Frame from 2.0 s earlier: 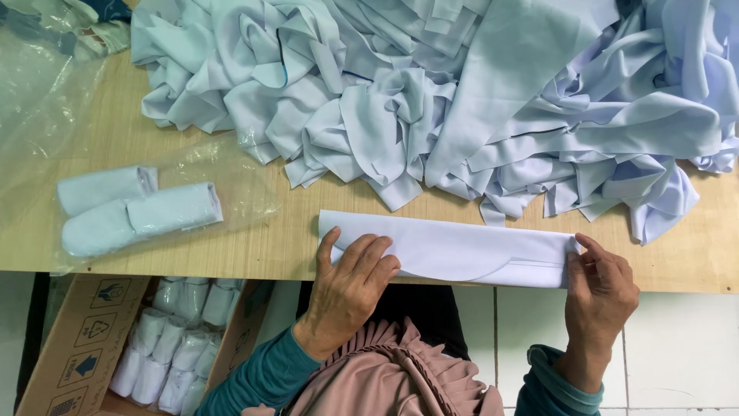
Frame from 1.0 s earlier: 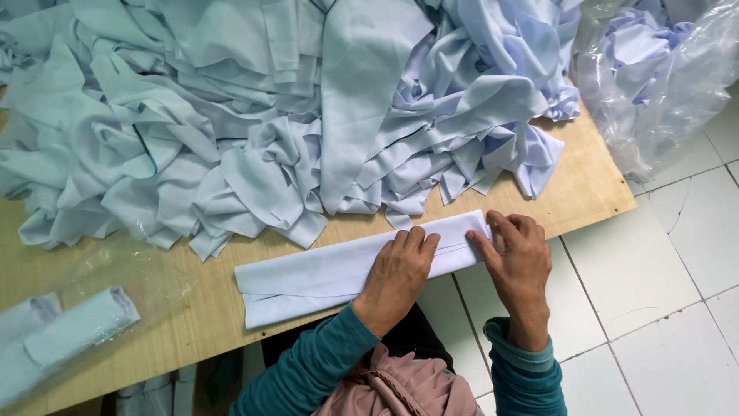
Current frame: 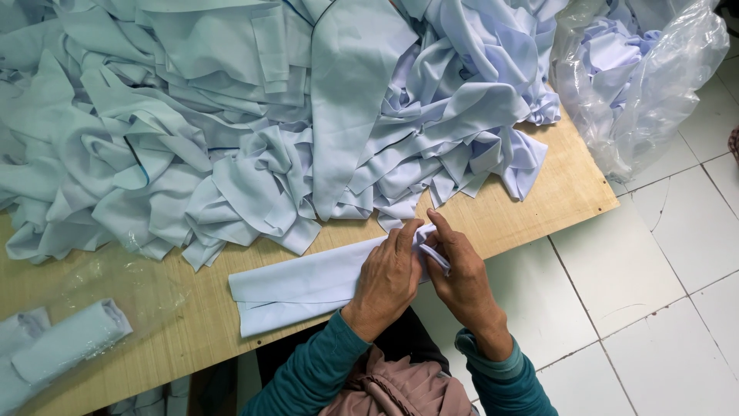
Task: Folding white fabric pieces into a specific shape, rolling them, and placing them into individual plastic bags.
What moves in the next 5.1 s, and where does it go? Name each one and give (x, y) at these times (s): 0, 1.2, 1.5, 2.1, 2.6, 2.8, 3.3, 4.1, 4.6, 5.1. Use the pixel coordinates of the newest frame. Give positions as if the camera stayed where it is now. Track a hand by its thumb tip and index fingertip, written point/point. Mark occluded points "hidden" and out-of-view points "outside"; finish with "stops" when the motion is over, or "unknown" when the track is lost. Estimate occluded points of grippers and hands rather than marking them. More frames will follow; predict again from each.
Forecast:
folded white fabric piece: (342, 280) (332, 281) (331, 280) (330, 280) (328, 278) (323, 279) (334, 286) (325, 292) (330, 290) (351, 271)
left hand: (412, 255)/(423, 219) (426, 236)/(409, 229) (407, 235)/(405, 226) (394, 244)/(406, 224) (380, 248)/(385, 229) (368, 265)/(369, 249) (390, 277)/(393, 258) (377, 280)/(378, 253) (371, 286)/(371, 251) (305, 282)/(318, 268)
right hand: (427, 253)/(431, 211) (427, 272)/(438, 256) (417, 275)/(430, 261) (420, 277)/(425, 250) (403, 269)/(415, 230) (402, 270)/(411, 229) (417, 259)/(407, 236) (398, 280)/(405, 254) (380, 269)/(386, 226) (387, 238)/(390, 188)

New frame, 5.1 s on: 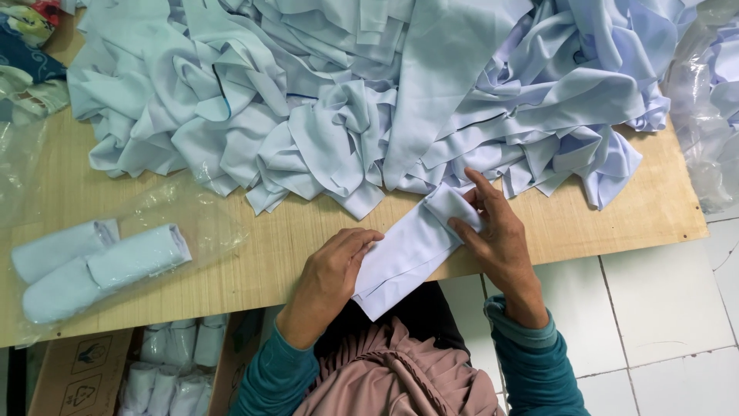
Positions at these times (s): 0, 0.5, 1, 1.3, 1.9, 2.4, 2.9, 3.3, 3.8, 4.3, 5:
folded white fabric piece: (413, 247) (414, 245) (414, 243) (413, 247) (418, 240) (423, 241) (399, 254) (399, 257) (399, 256) (390, 242) (397, 262)
left hand: (366, 249)/(382, 238) (369, 260)/(377, 249) (375, 276)/(401, 256) (377, 285)/(410, 265) (384, 288)/(422, 265) (383, 281)/(424, 266) (375, 273)/(394, 242) (374, 274)/(383, 247) (374, 273)/(384, 232) (382, 260)/(382, 207) (387, 281)/(382, 260)
right hand: (454, 222)/(471, 169) (454, 213)/(469, 162) (451, 218)/(457, 176) (440, 227)/(433, 195) (439, 240)/(446, 198) (429, 234)/(442, 183) (424, 242)/(403, 221) (405, 279)/(409, 250) (406, 257)/(414, 210) (418, 252)/(394, 233) (408, 279)/(406, 268)

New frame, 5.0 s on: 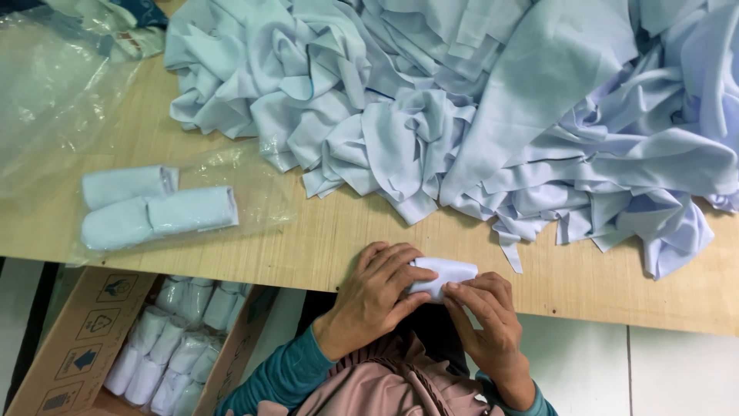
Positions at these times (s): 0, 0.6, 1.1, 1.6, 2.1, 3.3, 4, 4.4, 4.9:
folded white fabric piece: (443, 278) (345, 257) (304, 161) (309, 180) (265, 166) (222, 175) (217, 172) (200, 175) (233, 170)
clear plastic bag of fabric rolls: (173, 205) (173, 205) (174, 198) (171, 201) (185, 194) (204, 200) (204, 200) (199, 204) (224, 198)
left hand: (430, 295)/(430, 273) (326, 282)/(319, 246) (288, 195)/(244, 161) (248, 185)/(238, 155) (254, 186)/(250, 170) (237, 186)/(223, 155) (291, 201)/(262, 162) (293, 213)/(258, 158) (241, 184)/(233, 151)
right hand: (449, 298)/(452, 287) (362, 267)/(348, 234) (317, 161)/(306, 129) (314, 182)/(305, 164) (284, 166)/(288, 145) (285, 169)/(280, 166) (288, 177)/(262, 158) (289, 191)/(237, 154) (300, 150)/(283, 114)

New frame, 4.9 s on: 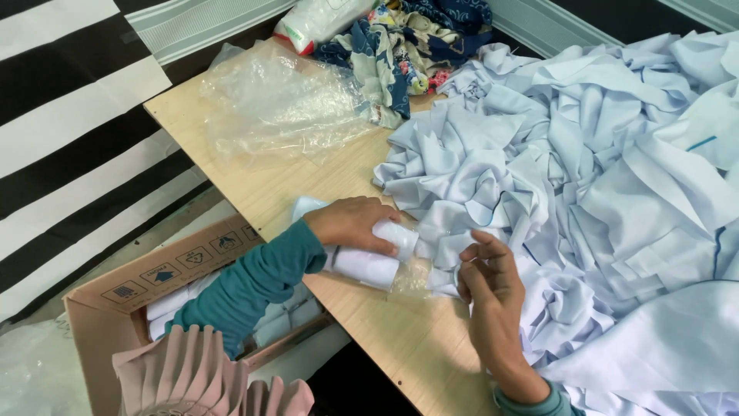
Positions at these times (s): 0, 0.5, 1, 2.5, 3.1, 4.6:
folded white fabric piece: (393, 238) (394, 268) (334, 260) hidden hidden hidden
clear plastic bag of fabric rolls: (356, 245) (351, 280) (300, 291) (257, 310) hidden hidden
tapered white fabric piece with dark edge: (664, 335) (664, 335) (664, 335) (664, 335) (664, 335) (730, 325)
crumpled white fabric scrap: hidden hidden hidden hidden (507, 143) (567, 128)
left hand: (395, 253)/(398, 224) (402, 294)/(394, 262) (346, 283)/(345, 249) (276, 309)/(282, 285) (431, 383)/(445, 376) (542, 142)/(501, 107)
right hand: (467, 266)/(473, 236) (403, 299)/(425, 247) (361, 288)/(377, 241) (240, 337)/(235, 310) (551, 318)/(539, 296) (654, 270)/(653, 262)

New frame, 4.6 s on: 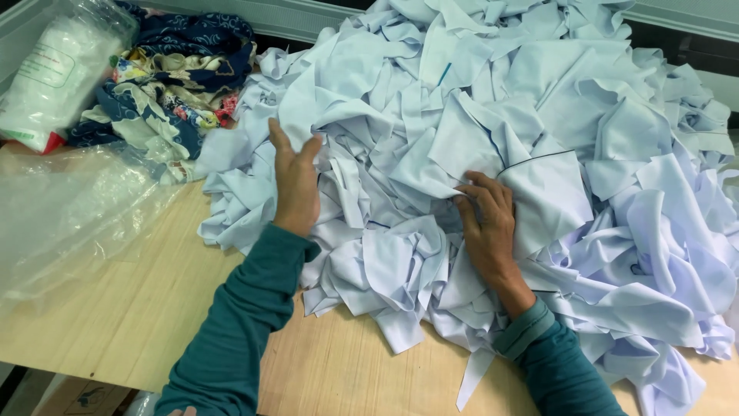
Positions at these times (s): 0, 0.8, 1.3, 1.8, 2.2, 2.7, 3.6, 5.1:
half-oval white fabric piece: hidden hidden hidden hidden hidden (425, 188) (399, 164) (437, 395)
tapered white fabric piece with dark edge: (537, 202) (545, 200) (547, 182) (559, 217) (562, 224) stops
crumpled white fabric scrap: (318, 121) (322, 138) (300, 128) stops
left hand: (322, 136)/(273, 119) (302, 129)/(293, 83) (399, 183)/(413, 161) (446, 201)/(459, 195) (437, 176)/(446, 167) (390, 208)/(398, 167) (332, 154)/(333, 175) (287, 311)/(294, 309)
right hand: (461, 196)/(457, 190) (463, 207)/(460, 191) (578, 176)/(582, 150) (681, 182)/(713, 159) (497, 192)/(500, 173) (490, 190)/(486, 169) (490, 201)/(487, 187) (559, 336)/(550, 327)

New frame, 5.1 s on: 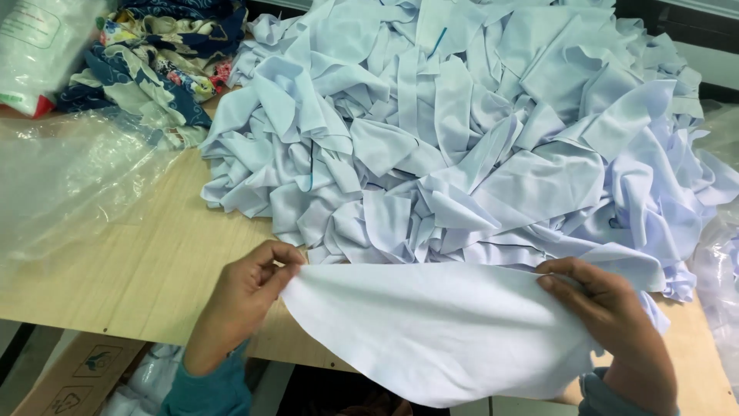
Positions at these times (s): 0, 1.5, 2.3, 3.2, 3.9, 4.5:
half-oval white fabric piece: (445, 326) (455, 313) stops
white fabric piece with long tail: (462, 191) (465, 170) (402, 178) (464, 236) (432, 263) (440, 266)
left hand: (296, 268)/(302, 266) (449, 173)/(443, 165) (407, 133)/(412, 124) (356, 143)/(326, 177) (325, 221)/(307, 205) (362, 311)/(373, 266)
right hand: (549, 284)/(541, 277) (508, 162)/(494, 142) (424, 161)/(414, 132) (636, 322)/(629, 326) (536, 261)/(532, 267) (559, 268)/(554, 259)

